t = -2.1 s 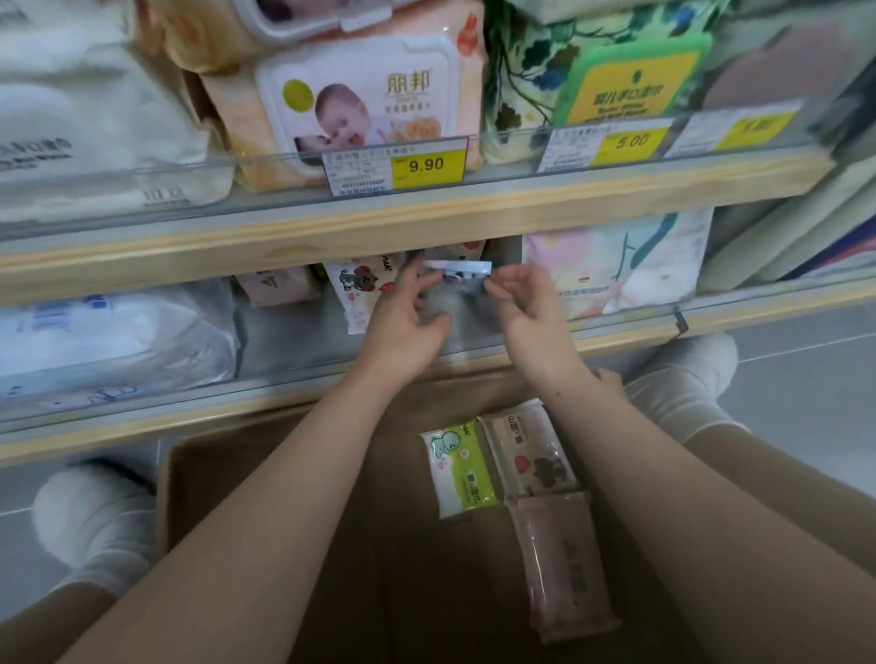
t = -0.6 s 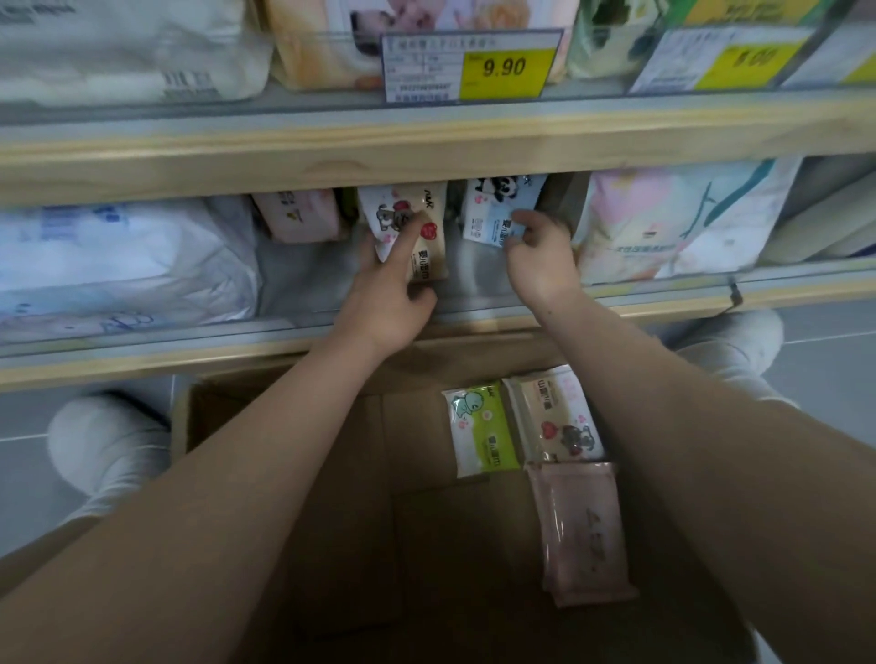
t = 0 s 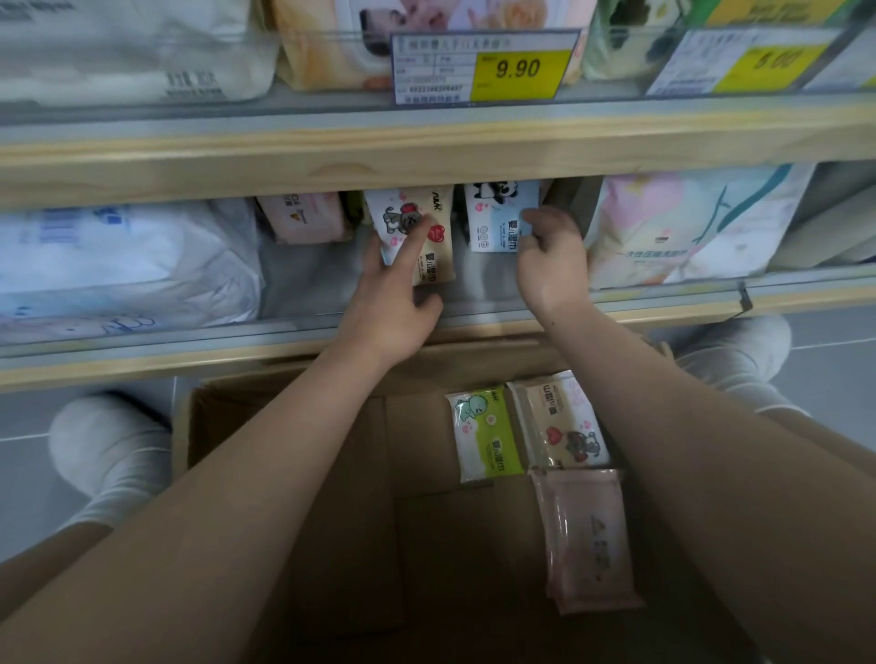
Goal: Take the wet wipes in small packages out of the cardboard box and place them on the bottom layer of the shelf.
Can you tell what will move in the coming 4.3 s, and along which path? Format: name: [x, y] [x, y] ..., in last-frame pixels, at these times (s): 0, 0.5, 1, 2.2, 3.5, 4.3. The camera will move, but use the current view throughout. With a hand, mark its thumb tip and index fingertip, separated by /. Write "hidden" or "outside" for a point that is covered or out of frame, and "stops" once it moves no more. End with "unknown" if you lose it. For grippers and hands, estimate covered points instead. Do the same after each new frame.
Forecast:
green dinosaur wipes pack: [486, 434] [486, 434] [486, 434] [493, 434] [294, 329] [414, 257]
beige bear wipes pack: [558, 423] [558, 423] [554, 414] [566, 417] [410, 246] hidden
left hand: [434, 291]/[430, 205] [427, 293]/[419, 229] [416, 403]/[408, 344] [482, 440]/[460, 423] [276, 350]/[257, 330] [377, 278]/[375, 260]
right hand: [532, 237]/[525, 216] [537, 264]/[533, 225] [560, 436]/[583, 402] [554, 437]/[598, 383] [409, 272]/[429, 256] [447, 259]/[454, 277]

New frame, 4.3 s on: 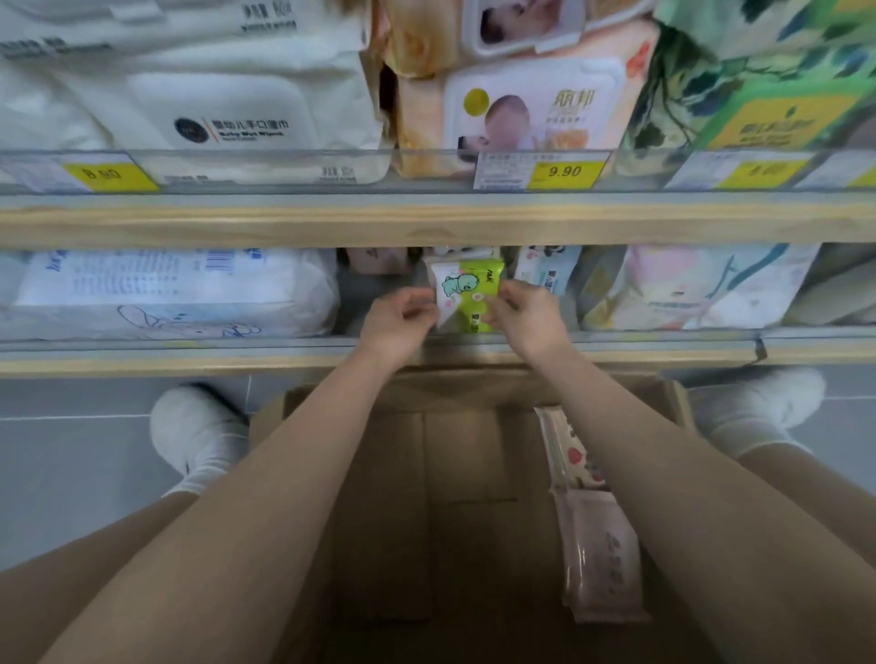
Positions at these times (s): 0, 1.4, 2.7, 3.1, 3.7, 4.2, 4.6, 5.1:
beige bear wipes pack: [574, 448] [580, 443] [462, 450] [465, 428] [446, 379] [434, 360] [434, 359] [537, 360]
beige bear wipes pack: hidden hidden [567, 433] [584, 428] [589, 323] [544, 279] [543, 275] [568, 273]
left hand: [436, 309]/[434, 294] [585, 449]/[558, 445] [456, 457]/[448, 439] [459, 440]/[450, 427] [437, 390]/[422, 377] [424, 367]/[408, 363] [423, 364]/[408, 361] [524, 372]/[514, 348]
right hand: [493, 298]/[500, 314] [677, 448]/[683, 411] [560, 446]/[584, 407] [561, 445]/[607, 387] [551, 341]/[609, 306] [525, 284]/[546, 284] [518, 299]/[546, 272] [554, 382]/[548, 370]

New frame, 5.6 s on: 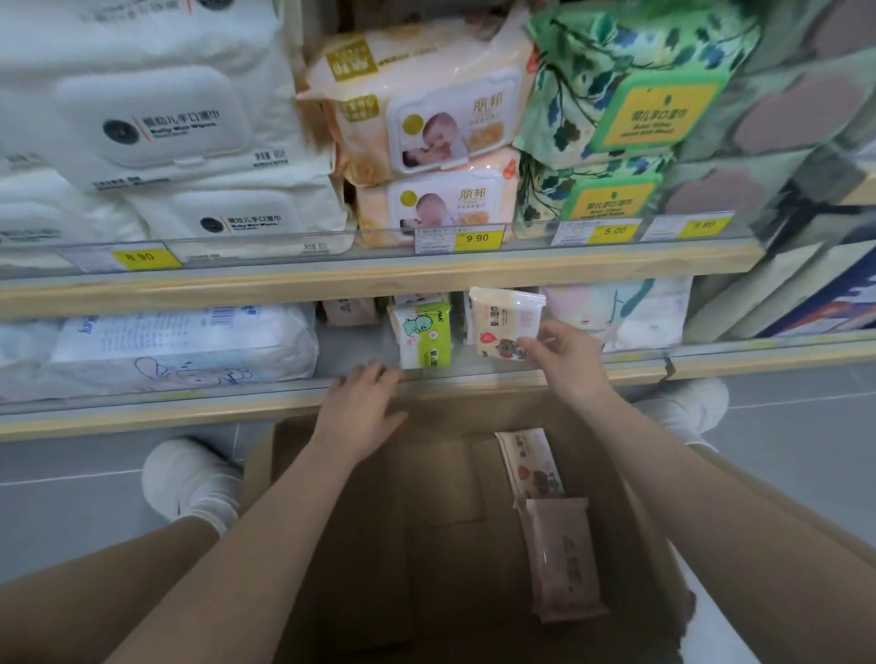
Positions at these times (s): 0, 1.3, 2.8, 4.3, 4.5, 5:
pink wipes pack: [564, 557] [564, 557] [441, 534] [266, 438] [276, 436] [308, 414]
pink wipes pack: hidden hidden [553, 535] [337, 339] [339, 324] [319, 325]
left hand: [406, 408]/[402, 372] [512, 459]/[515, 442] [427, 531]/[415, 511] [242, 436]/[226, 419] [250, 429]/[236, 419] [276, 412]/[265, 395]
right hand: [523, 339]/[522, 342] [627, 470]/[621, 459] [540, 542]/[580, 506] [320, 351]/[350, 334] [322, 335]/[347, 324] [331, 371]/[329, 361]

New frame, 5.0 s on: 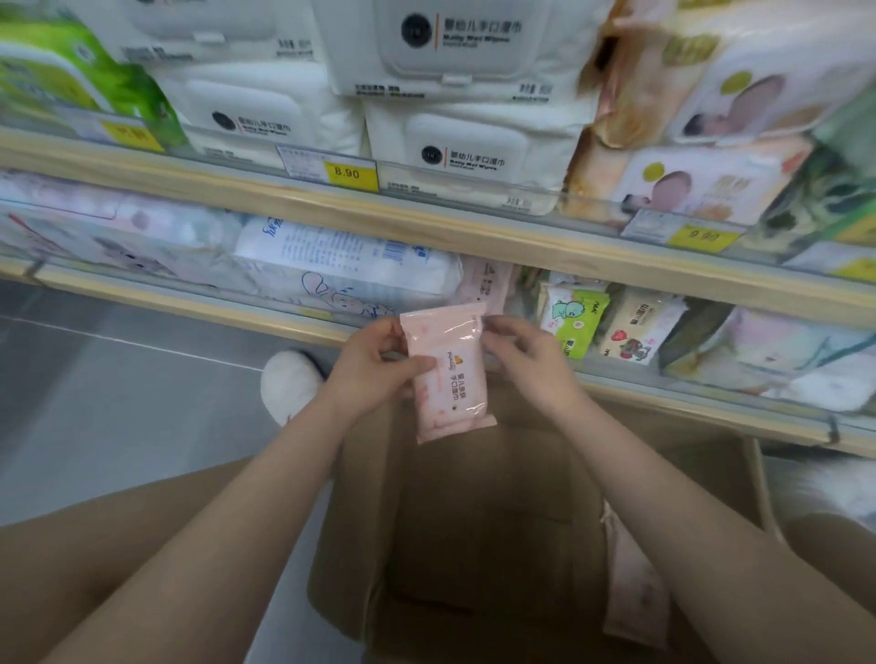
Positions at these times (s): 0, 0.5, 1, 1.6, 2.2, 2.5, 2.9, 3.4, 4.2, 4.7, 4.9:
pink wipes pack: [449, 371] [510, 297] [488, 294] [477, 301] [477, 301] [477, 301] [477, 301] [477, 301] [477, 301] [477, 301] hidden
pink wipes pack: [637, 586] [637, 586] [637, 586] [637, 586] [637, 586] [643, 591] [568, 551] [499, 510] [492, 453] [401, 395] [409, 389]
pink wipes pack: hidden hidden hidden hidden hidden hidden [707, 587] [644, 554] [613, 483] [504, 299] [487, 296]
left hand: [430, 363]/[419, 341] [432, 406]/[427, 350] [420, 411]/[427, 351] [555, 441]/[562, 391] [630, 560]/[621, 531] [636, 568]/[615, 535] [563, 544]/[551, 521] [490, 511]/[488, 487] [482, 451]/[483, 422] [379, 389]/[383, 367] [389, 381]/[394, 359]
right hand: [486, 336]/[482, 324] [534, 309]/[536, 301] [502, 305]/[505, 277] [697, 419]/[688, 396] [751, 510]/[769, 469] [758, 512]/[776, 472] [755, 522]/[773, 485] [626, 551]/[675, 539] [578, 478]/[641, 464] [475, 299]/[542, 282] [466, 298]/[526, 282]

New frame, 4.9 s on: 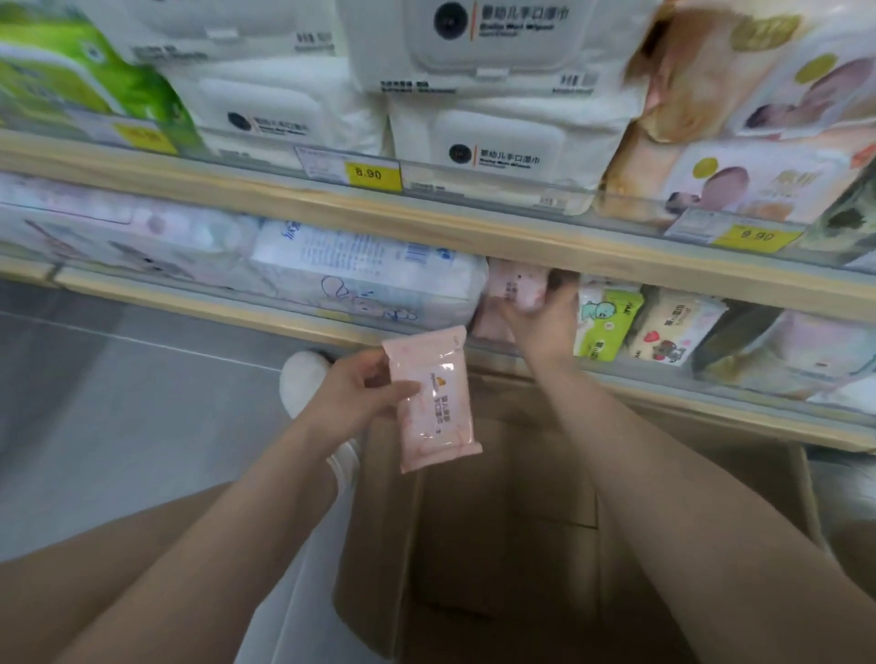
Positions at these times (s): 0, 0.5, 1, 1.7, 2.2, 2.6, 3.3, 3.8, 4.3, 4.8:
pink wipes pack: [433, 398] [433, 398] [504, 353] [514, 306] stops
pink wipes pack: [511, 298] [511, 301] [525, 279] hidden hidden hidden hidden hidden hidden hidden
beige bear wipes pack: [664, 494] [664, 494] [664, 494] [664, 494] [664, 494] [664, 494] [664, 492] [651, 495] [553, 490] [518, 483]
beige bear wipes pack: hidden hidden hidden hidden hidden hidden hidden hidden [698, 500] [655, 477]
left hand: [412, 390]/[417, 367] [418, 386]/[419, 365] [483, 348]/[479, 328] [462, 409]/[464, 370] [460, 413]/[460, 369] [567, 417]/[570, 388] [668, 508]/[648, 492] [640, 499]/[641, 496] [544, 493]/[540, 490] [509, 485]/[502, 480]
right hand: [488, 301]/[551, 283] [512, 341]/[503, 325] [518, 369]/[522, 355] [522, 312]/[538, 321] [521, 312]/[536, 327] [749, 410]/[750, 396] [810, 481]/[789, 455] [813, 481]/[792, 457] [720, 496]/[719, 469] [641, 486]/[660, 465]

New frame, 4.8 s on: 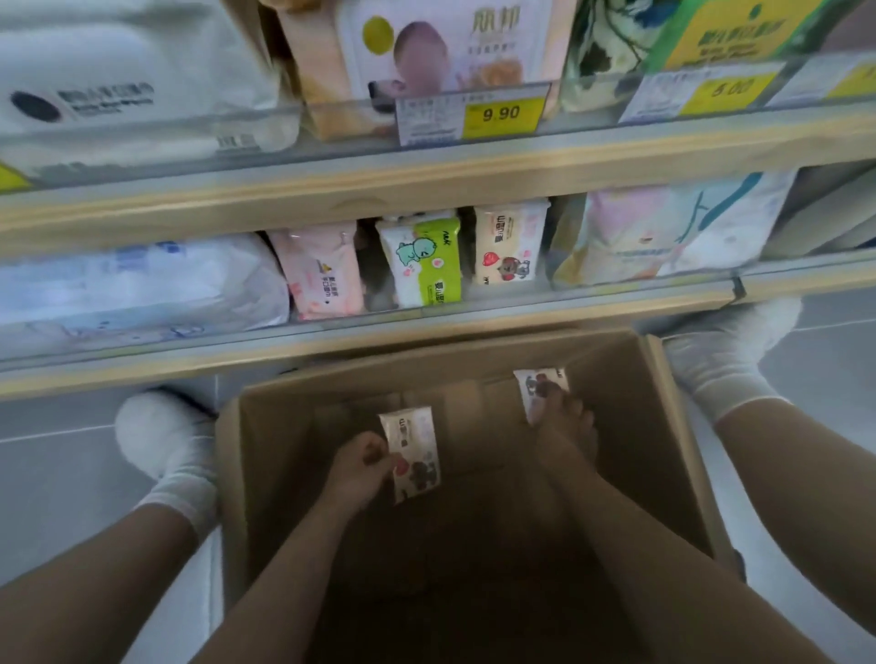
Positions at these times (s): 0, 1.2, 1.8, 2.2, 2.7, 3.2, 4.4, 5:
beige bear wipes pack: [411, 453] [385, 365] [383, 355] [442, 350] [524, 251] [516, 264] [516, 249] [514, 249]
beige bear wipes pack: [542, 397] [513, 258] [505, 247] [536, 239] [536, 239] [536, 239] [523, 208] [521, 208]
left hand: [398, 460]/[389, 458] [363, 376]/[340, 376] [357, 360]/[337, 366] [422, 362]/[398, 359] [455, 356]/[444, 322] [458, 369]/[462, 355] [486, 264]/[480, 230] [496, 271]/[481, 245]
right hand: [532, 411]/[549, 382] [477, 297]/[510, 288] [485, 285]/[508, 282] [476, 352]/[474, 325] [557, 253]/[552, 255] [549, 270]/[546, 283] [540, 259]/[532, 221] [542, 244]/[540, 247]

